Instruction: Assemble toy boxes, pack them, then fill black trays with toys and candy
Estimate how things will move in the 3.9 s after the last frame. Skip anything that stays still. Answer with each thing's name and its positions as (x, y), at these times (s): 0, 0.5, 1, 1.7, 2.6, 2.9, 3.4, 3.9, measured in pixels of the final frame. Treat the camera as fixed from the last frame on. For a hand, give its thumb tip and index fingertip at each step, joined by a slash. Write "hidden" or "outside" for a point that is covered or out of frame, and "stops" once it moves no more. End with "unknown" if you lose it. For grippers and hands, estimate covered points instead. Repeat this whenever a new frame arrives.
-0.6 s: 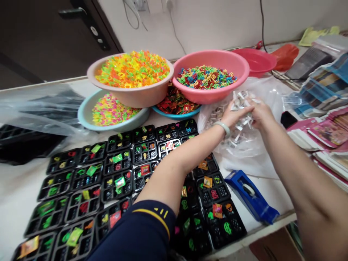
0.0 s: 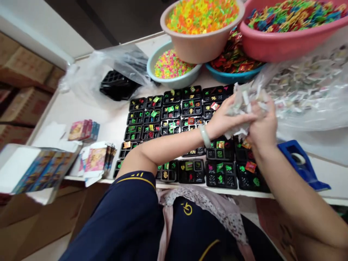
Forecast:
handful of small white candy packets: (246, 107) (194, 162) (202, 145) (196, 133) (153, 121) (148, 122) (141, 128) (136, 136)
left hand: (257, 116)/(252, 92) (198, 175)/(196, 150) (204, 156)/(207, 136) (186, 134)/(190, 126) (144, 128)/(145, 117) (137, 122)/(137, 112) (129, 116)/(127, 114) (117, 142)/(119, 137)
right hand: (251, 102)/(256, 90) (195, 162)/(201, 150) (204, 148)/(212, 135) (219, 137)/(225, 129) (164, 124)/(162, 119) (165, 131)/(159, 129) (156, 148)/(148, 147) (167, 155)/(155, 154)

